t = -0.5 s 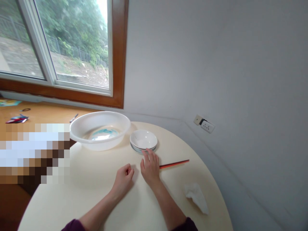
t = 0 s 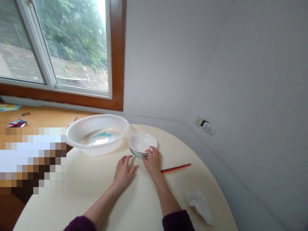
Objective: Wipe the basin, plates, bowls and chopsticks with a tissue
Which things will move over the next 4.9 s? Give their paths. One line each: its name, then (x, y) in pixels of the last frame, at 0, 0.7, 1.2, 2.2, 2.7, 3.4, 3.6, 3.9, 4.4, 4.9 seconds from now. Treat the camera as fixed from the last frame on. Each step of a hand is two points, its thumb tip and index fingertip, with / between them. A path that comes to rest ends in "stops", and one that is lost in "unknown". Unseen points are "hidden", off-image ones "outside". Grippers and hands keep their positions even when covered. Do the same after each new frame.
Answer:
stack of white bowls: (143, 143) (143, 143) (144, 143) (174, 145) stops
left hand: (134, 165)/(133, 157) (139, 159)/(137, 156) (140, 158)/(136, 156) (138, 158)/(136, 155) (138, 158)/(135, 155) (138, 157)/(135, 155) (137, 157)/(136, 152) (136, 157)/(136, 152) (136, 157)/(136, 152) (134, 157)/(137, 153)
right hand: (145, 155)/(145, 152) (143, 153)/(143, 154) (143, 152)/(143, 155) (169, 150)/(170, 153) (170, 151)/(170, 153) (170, 153)/(168, 153) (170, 154)/(168, 152) (170, 154)/(168, 152) (168, 155)/(171, 146) (176, 162)/(170, 158)

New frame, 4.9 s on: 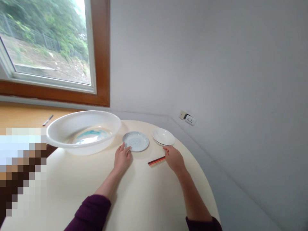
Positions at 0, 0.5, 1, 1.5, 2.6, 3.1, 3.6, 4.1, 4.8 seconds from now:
bunch of colored chopsticks: (162, 160) (163, 159) (158, 162) (157, 161) (142, 137) (142, 140) stops
left hand: (128, 152)/(130, 147) (127, 152)/(129, 146) (126, 152)/(127, 147) (125, 153)/(127, 147) (131, 158)/(133, 149) (132, 158)/(134, 149) (133, 158)/(135, 148) (131, 155)/(132, 146) (125, 156)/(127, 151)
right hand: (167, 151)/(162, 148) (168, 162)/(163, 158) (160, 164)/(159, 163) (159, 163)/(155, 162) (140, 139)/(139, 138) (140, 140)/(140, 139) (139, 140)/(140, 135) (167, 143)/(166, 136) (168, 179)/(162, 172)

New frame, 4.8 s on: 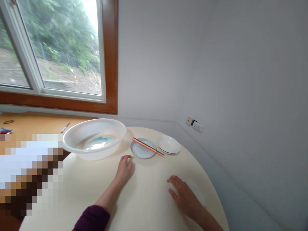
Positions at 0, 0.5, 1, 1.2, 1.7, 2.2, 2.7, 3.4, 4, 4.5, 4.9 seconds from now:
white tissue: (198, 194) (198, 194) (190, 191) (187, 190) (162, 188) (149, 175) (100, 143) stops
left hand: (129, 162)/(132, 158) (130, 165)/(130, 166) (133, 164)/(131, 166) (134, 163)/(132, 167) (165, 198)/(165, 180) (147, 170)/(147, 173) (101, 131)/(98, 125) (89, 130)/(89, 131) (101, 160)/(102, 164) (120, 200)/(126, 177) (122, 200)/(127, 178)
right hand: (172, 190)/(166, 182) (151, 186)/(144, 181) (175, 179)/(175, 181) (186, 191)/(186, 187) (163, 187)/(162, 188) (165, 182)/(163, 180) (172, 182)/(168, 185) (169, 180)/(167, 184) (168, 181)/(166, 186) (149, 195)/(145, 175) (147, 190)/(142, 178)

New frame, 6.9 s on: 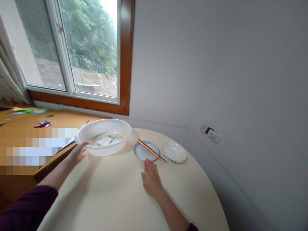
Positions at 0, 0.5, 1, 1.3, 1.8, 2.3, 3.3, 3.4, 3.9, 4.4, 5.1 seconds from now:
white plastic basin: (104, 137) (103, 160) (103, 209) (115, 208) (122, 207) (125, 203) (121, 197) (121, 196) (123, 197) stops
white tissue: (104, 141) (104, 141) (104, 141) (104, 141) (140, 161) (112, 207) (139, 212) (124, 221) (106, 202) (139, 164) (112, 186)
right hand: (142, 173)/(144, 161) (146, 173)/(143, 159) (171, 182)/(164, 178) (144, 195)/(135, 183) (131, 182)/(138, 161) outside/(104, 207) outside/(137, 230) outside (102, 221)/(101, 200) (136, 178)/(140, 164) (102, 216)/(102, 187)

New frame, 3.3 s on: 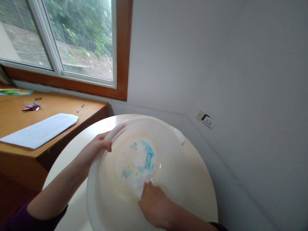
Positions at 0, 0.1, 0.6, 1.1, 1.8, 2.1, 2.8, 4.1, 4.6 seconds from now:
white tissue: (143, 184) (132, 191) (114, 177) (141, 147) (118, 165) (146, 147) (123, 175) (157, 160) (117, 164)
left hand: (113, 150)/(127, 131) (113, 150)/(126, 130) (112, 153)/(126, 133) (111, 155)/(126, 135) (114, 156)/(127, 133) (115, 154)/(128, 134) (119, 151)/(132, 129) (113, 155)/(125, 145) (113, 162)/(126, 147)
right hand: (145, 205)/(143, 196) (135, 213)/(134, 216) (114, 192)/(111, 176) (140, 158)/(143, 146) (113, 188)/(111, 165) (139, 161)/(142, 146) (127, 195)/(121, 175) (154, 171)/(152, 172) (115, 150)/(116, 155)

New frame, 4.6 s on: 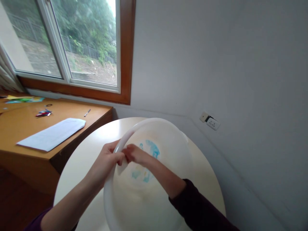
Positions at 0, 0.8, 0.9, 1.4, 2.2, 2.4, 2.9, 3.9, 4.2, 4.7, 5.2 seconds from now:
white plastic basin: (148, 172) (146, 171) (146, 171) (147, 173) (142, 176) (142, 177) (139, 170) (145, 176) (143, 178) (138, 172) (138, 175)
white tissue: (123, 166) (131, 142) (136, 139) (152, 189) (166, 142) (156, 143) (171, 150) (149, 135) (144, 135) (154, 211) (93, 172)
left hand: (122, 162)/(133, 148) (121, 158)/(133, 138) (121, 159)/(132, 138) (121, 157)/(132, 140) (115, 164)/(128, 143) (114, 163)/(128, 143) (112, 162)/(125, 142) (125, 149)/(130, 145) (124, 153)/(128, 144) (118, 148)/(122, 139) (101, 136)/(117, 136)
right hand: (122, 152)/(123, 156) (134, 146)/(129, 143) (139, 140)/(136, 140) (158, 207)/(155, 206) (165, 139)/(167, 139) (154, 144)/(151, 147) (172, 159)/(169, 160) (146, 133)/(148, 135) (144, 139)/(145, 146) (161, 220)/(155, 219) (94, 181)/(84, 176)

